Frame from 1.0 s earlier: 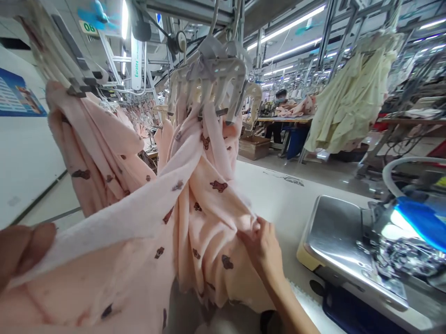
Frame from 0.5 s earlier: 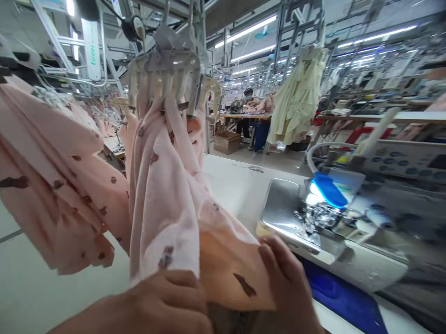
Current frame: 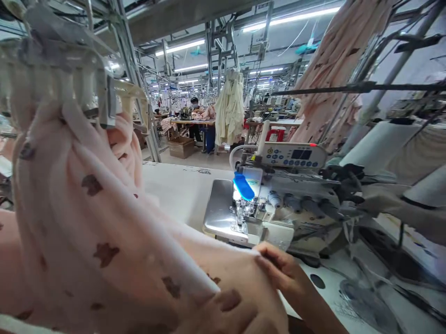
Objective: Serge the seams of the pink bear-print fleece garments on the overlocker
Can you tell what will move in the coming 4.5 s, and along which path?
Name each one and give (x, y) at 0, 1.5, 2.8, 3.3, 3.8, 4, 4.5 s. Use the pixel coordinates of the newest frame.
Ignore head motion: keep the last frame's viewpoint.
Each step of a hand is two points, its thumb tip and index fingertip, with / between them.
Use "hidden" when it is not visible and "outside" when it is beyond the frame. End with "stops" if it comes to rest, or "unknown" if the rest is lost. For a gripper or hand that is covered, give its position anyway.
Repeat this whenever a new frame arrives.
pink bear-print fleece garment: (125, 241) (158, 234) (164, 233) (161, 239) (156, 237) (154, 235) (168, 229)
right hand: (250, 256)/(250, 268) (256, 250)/(250, 264) (242, 255)/(244, 244) (249, 290)/(246, 308) (263, 287)/(252, 277) (256, 283)/(244, 286) (255, 248)/(247, 242)

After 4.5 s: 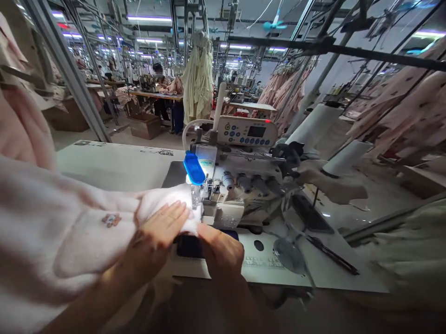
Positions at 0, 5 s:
pink bear-print fleece garment: (84, 237) (16, 125)

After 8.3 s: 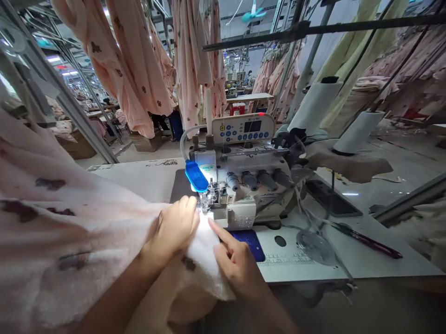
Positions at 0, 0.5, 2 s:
pink bear-print fleece garment: (105, 255) (111, 249) (96, 275)
left hand: (192, 206)/(191, 212) (193, 263)/(205, 260) (205, 285)/(211, 267)
right hand: (217, 244)/(206, 218) (215, 256)/(219, 234) (226, 293)/(221, 295)

